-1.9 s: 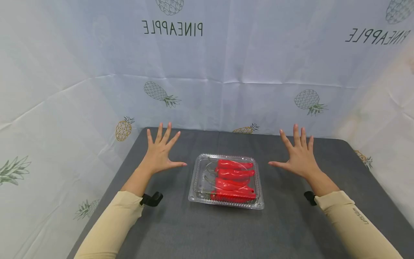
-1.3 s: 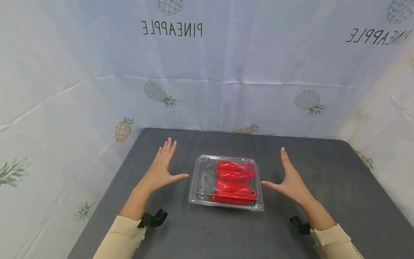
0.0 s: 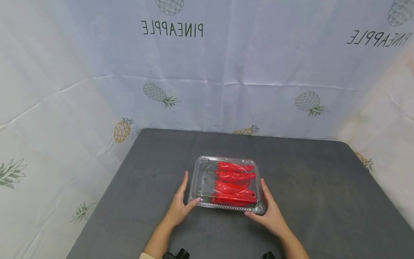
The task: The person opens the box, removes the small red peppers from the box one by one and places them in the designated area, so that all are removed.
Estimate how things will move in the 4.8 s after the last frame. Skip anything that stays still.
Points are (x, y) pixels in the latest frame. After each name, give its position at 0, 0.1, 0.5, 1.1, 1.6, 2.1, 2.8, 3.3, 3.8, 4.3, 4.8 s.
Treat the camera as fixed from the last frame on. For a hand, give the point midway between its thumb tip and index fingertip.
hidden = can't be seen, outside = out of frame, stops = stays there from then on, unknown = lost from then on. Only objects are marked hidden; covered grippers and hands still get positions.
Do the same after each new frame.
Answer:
right hand: (255, 197) (254, 197) (253, 197) (254, 197) (258, 199) (259, 200) (260, 199) (262, 197) (259, 195) (259, 194) (259, 180)

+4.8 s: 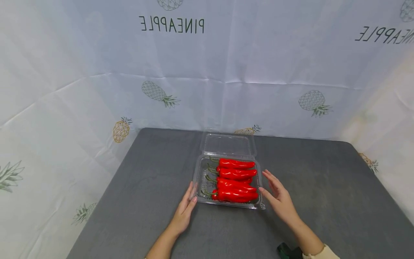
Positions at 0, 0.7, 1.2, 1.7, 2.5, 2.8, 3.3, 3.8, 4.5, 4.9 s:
small red pepper: (235, 164) (235, 164) (235, 164) (233, 164) (231, 164) (231, 164) (231, 163) (229, 160) (236, 153) (245, 150)
right hand: (262, 183) (245, 163) (236, 166) (234, 167) (231, 164) (231, 165) (232, 165) (230, 162) (237, 157) (241, 150)

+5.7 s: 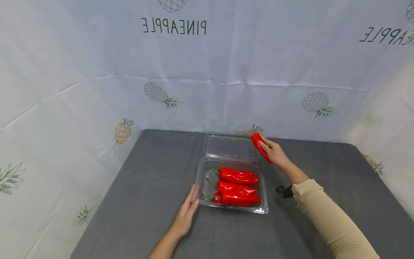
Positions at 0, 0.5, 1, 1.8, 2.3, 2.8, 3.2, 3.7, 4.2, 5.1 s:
small red pepper: (261, 147) (269, 144) (269, 147) (268, 153) stops
right hand: (261, 138) (272, 135) (273, 140) (273, 147) (273, 150) (272, 148) (275, 147) (266, 143) (248, 154) (231, 179)

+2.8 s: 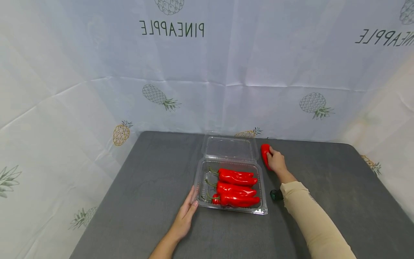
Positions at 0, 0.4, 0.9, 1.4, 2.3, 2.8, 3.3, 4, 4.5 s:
small red pepper: (236, 177) (236, 177) (236, 177) (236, 177) (236, 177) (234, 177) (234, 177) (234, 177) (239, 169)
right hand: (270, 149) (274, 147) (265, 144) (247, 155) (230, 180) (233, 180) (233, 182) (234, 181) (234, 171)

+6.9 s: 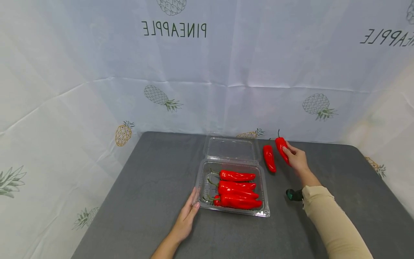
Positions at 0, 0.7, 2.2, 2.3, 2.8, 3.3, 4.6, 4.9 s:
small red pepper: (283, 150) (286, 154) (285, 159) stops
right hand: (288, 144) (292, 149) (292, 154) (292, 154) (291, 152) (283, 152) (243, 171) (234, 178)

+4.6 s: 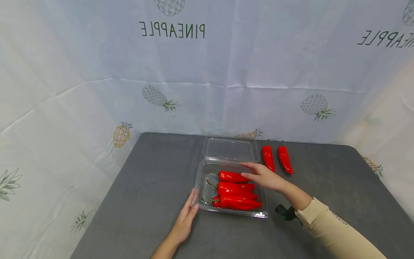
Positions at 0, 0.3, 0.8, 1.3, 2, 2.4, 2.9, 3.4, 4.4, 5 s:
small red pepper: (235, 190) (235, 190) (235, 190) (234, 189) (234, 189) (233, 187) (232, 181) (238, 174) (269, 158) (285, 152)
right hand: (242, 172) (233, 179) (229, 190) (231, 192) (231, 193) (229, 188) (228, 178) (236, 172) (270, 154) (291, 145)

